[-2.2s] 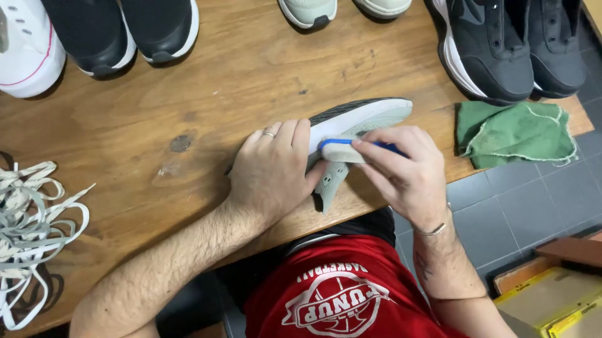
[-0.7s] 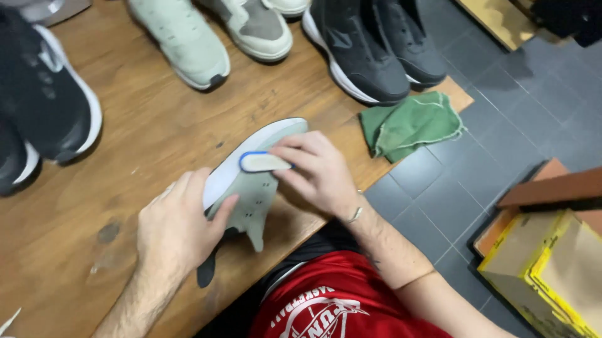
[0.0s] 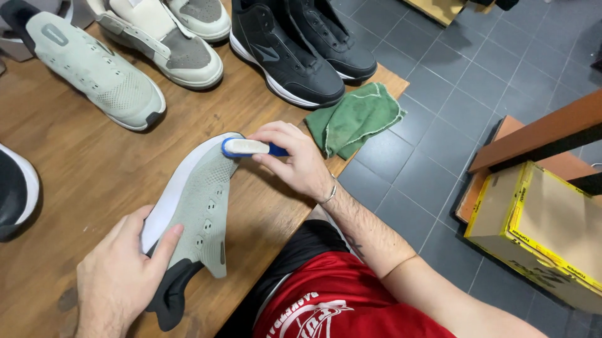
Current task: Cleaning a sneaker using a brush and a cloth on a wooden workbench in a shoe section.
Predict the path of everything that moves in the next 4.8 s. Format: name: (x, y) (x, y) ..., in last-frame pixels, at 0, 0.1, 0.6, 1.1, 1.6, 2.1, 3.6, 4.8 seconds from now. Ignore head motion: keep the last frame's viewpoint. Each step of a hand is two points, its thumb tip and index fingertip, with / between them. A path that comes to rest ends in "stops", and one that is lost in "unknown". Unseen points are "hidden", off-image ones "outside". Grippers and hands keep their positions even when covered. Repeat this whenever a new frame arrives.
pale green knit sneaker: (193, 216) (191, 215) (173, 207) (160, 205) (150, 197) (174, 229) (159, 229) hidden
blue and white scrub brush: (254, 147) (260, 145) (264, 131) (253, 142) (259, 137) (274, 148) (136, 306) (304, 160)
left hand: (175, 228)/(156, 214) (170, 226)/(155, 212) (137, 216)/(140, 199) (112, 213)/(125, 201) (108, 245)/(119, 193) (118, 238)/(131, 197) (95, 243)/(129, 203) unknown
right hand: (253, 156)/(250, 140) (258, 152)/(255, 138) (267, 138)/(263, 123) (256, 147)/(252, 134) (264, 144)/(258, 131) (267, 155)/(270, 137) (138, 319)/(132, 303) (302, 160)/(298, 150)

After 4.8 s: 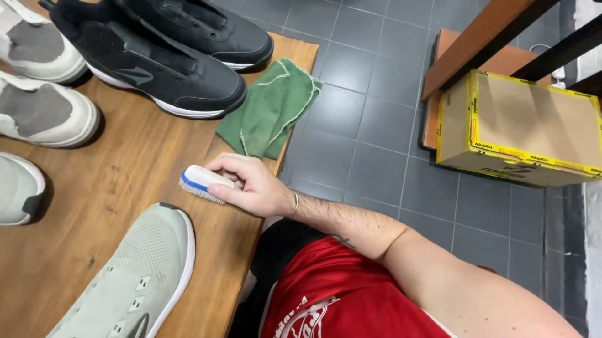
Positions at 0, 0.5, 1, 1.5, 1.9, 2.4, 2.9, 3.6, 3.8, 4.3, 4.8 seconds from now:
blue and white scrub brush: (212, 185) (197, 195) (192, 191) (191, 262) (177, 318) (137, 328) outside outside outside outside outside
right hand: (208, 187)/(201, 175) (196, 197)/(191, 187) (192, 194)/(178, 179) (191, 255)/(183, 250) (170, 316)/(164, 300) (127, 331)/(86, 314) outside/(71, 332) outside/(58, 332) outside/(112, 331) outside outside

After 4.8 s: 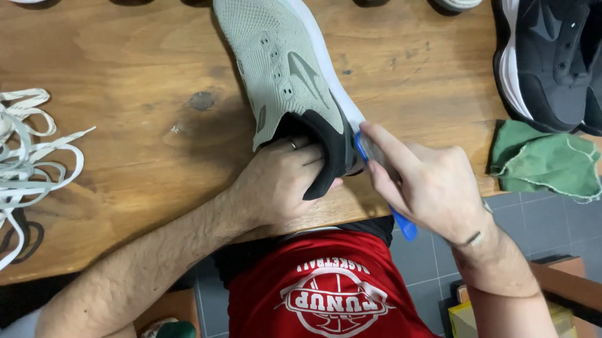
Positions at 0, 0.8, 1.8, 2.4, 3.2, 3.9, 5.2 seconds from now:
pale green knit sneaker: (290, 84) (290, 86) (333, 81) (305, 118) (320, 134) (315, 133) (316, 132)
blue and white scrub brush: (378, 171) (428, 201) (437, 167) (429, 162) (443, 154) (385, 142) (416, 118)
left hand: (342, 182)/(338, 166) (311, 173)/(323, 168) (322, 133)/(384, 82) (376, 95)/(345, 95) (379, 122)/(346, 105) (378, 108)/(345, 101) (378, 116)/(343, 104)
right hand: (373, 161)/(366, 126) (435, 196)/(431, 162) (439, 173)/(458, 137) (432, 165)/(455, 132) (444, 161)/(465, 121) (378, 154)/(408, 110) (412, 126)/(444, 92)

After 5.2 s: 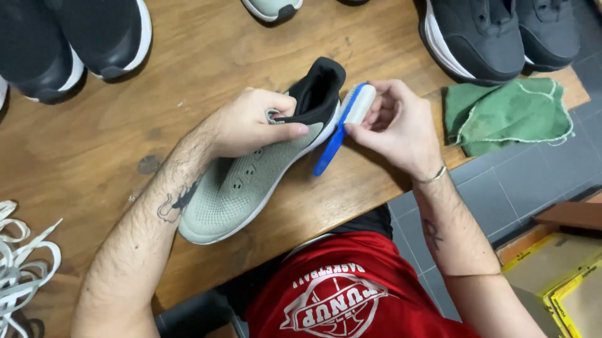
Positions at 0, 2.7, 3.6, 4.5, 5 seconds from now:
pale green knit sneaker: (263, 158) (149, 197) (218, 148) (182, 170) (179, 169)
blue and white scrub brush: (349, 117) (383, 141) (368, 165) (343, 173) (321, 167)
left hand: (307, 130)/(271, 129) outside (293, 160)/(266, 156) (291, 169)/(261, 157) (286, 167)/(266, 156)
right hand: (346, 128)/(367, 84) (383, 156)/(397, 107) (367, 181)/(367, 126) (346, 185)/(326, 141) (323, 171)/(312, 144)

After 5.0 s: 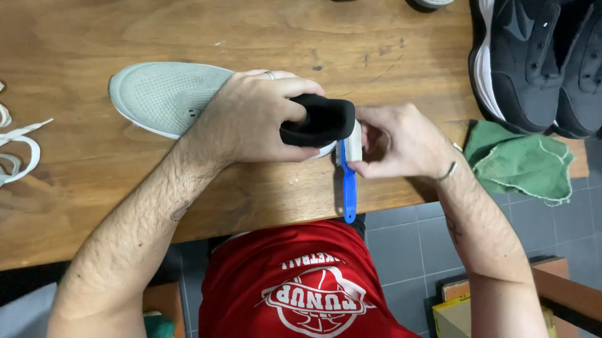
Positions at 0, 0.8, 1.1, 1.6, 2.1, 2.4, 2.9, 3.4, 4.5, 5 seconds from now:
pale green knit sneaker: (229, 108) (252, 102) (261, 101) (257, 102) (241, 108) (233, 110) (244, 114) stops
blue and white scrub brush: (349, 158) (349, 168) (366, 175) (363, 193) (345, 194) (348, 152) (352, 156) (342, 168) (362, 150) (355, 161)
left hand: (321, 146)/(302, 128) (321, 162)/(312, 145) (321, 162)/(305, 148) (325, 156)/(314, 138) (321, 159)/(317, 135) (320, 166)/(314, 136) (334, 153)/(325, 128) stops
right hand: (350, 162)/(348, 133) (344, 176)/(334, 130) (365, 188)/(368, 156) (363, 201)/(353, 154) (345, 200)/(340, 163) (347, 164)/(355, 123) (350, 169)/(362, 129) (337, 179)/(349, 145) (358, 161)/(374, 120) (356, 173)/(359, 124)

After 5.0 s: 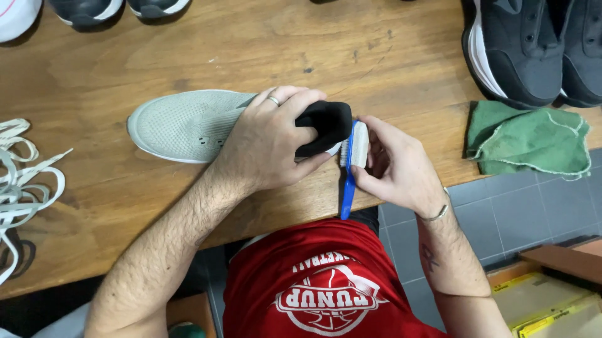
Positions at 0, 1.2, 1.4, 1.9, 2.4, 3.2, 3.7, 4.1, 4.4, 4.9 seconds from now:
blue and white scrub brush: (354, 157) (364, 156) (376, 167) (360, 157) (359, 155) (353, 148) (368, 170) (348, 156) (352, 167) (349, 171)
left hand: (332, 154)/(318, 131) (336, 149)/(320, 137) (335, 157)/(317, 151) (320, 163)/(313, 152) (323, 164)/(314, 154) (322, 158)/(325, 136) (330, 146)/(312, 135) (333, 143)/(320, 125) (335, 136)/(317, 123) (336, 137)/(317, 123)
right hand: (356, 169)/(353, 121) (354, 131)/(340, 115) (369, 145)/(354, 125) (342, 132)/(337, 123) (346, 132)/(335, 113) (346, 126)/(352, 107) (371, 153)/(373, 141) (348, 139)/(357, 127) (352, 151)/(363, 142) (347, 152)/(357, 145)

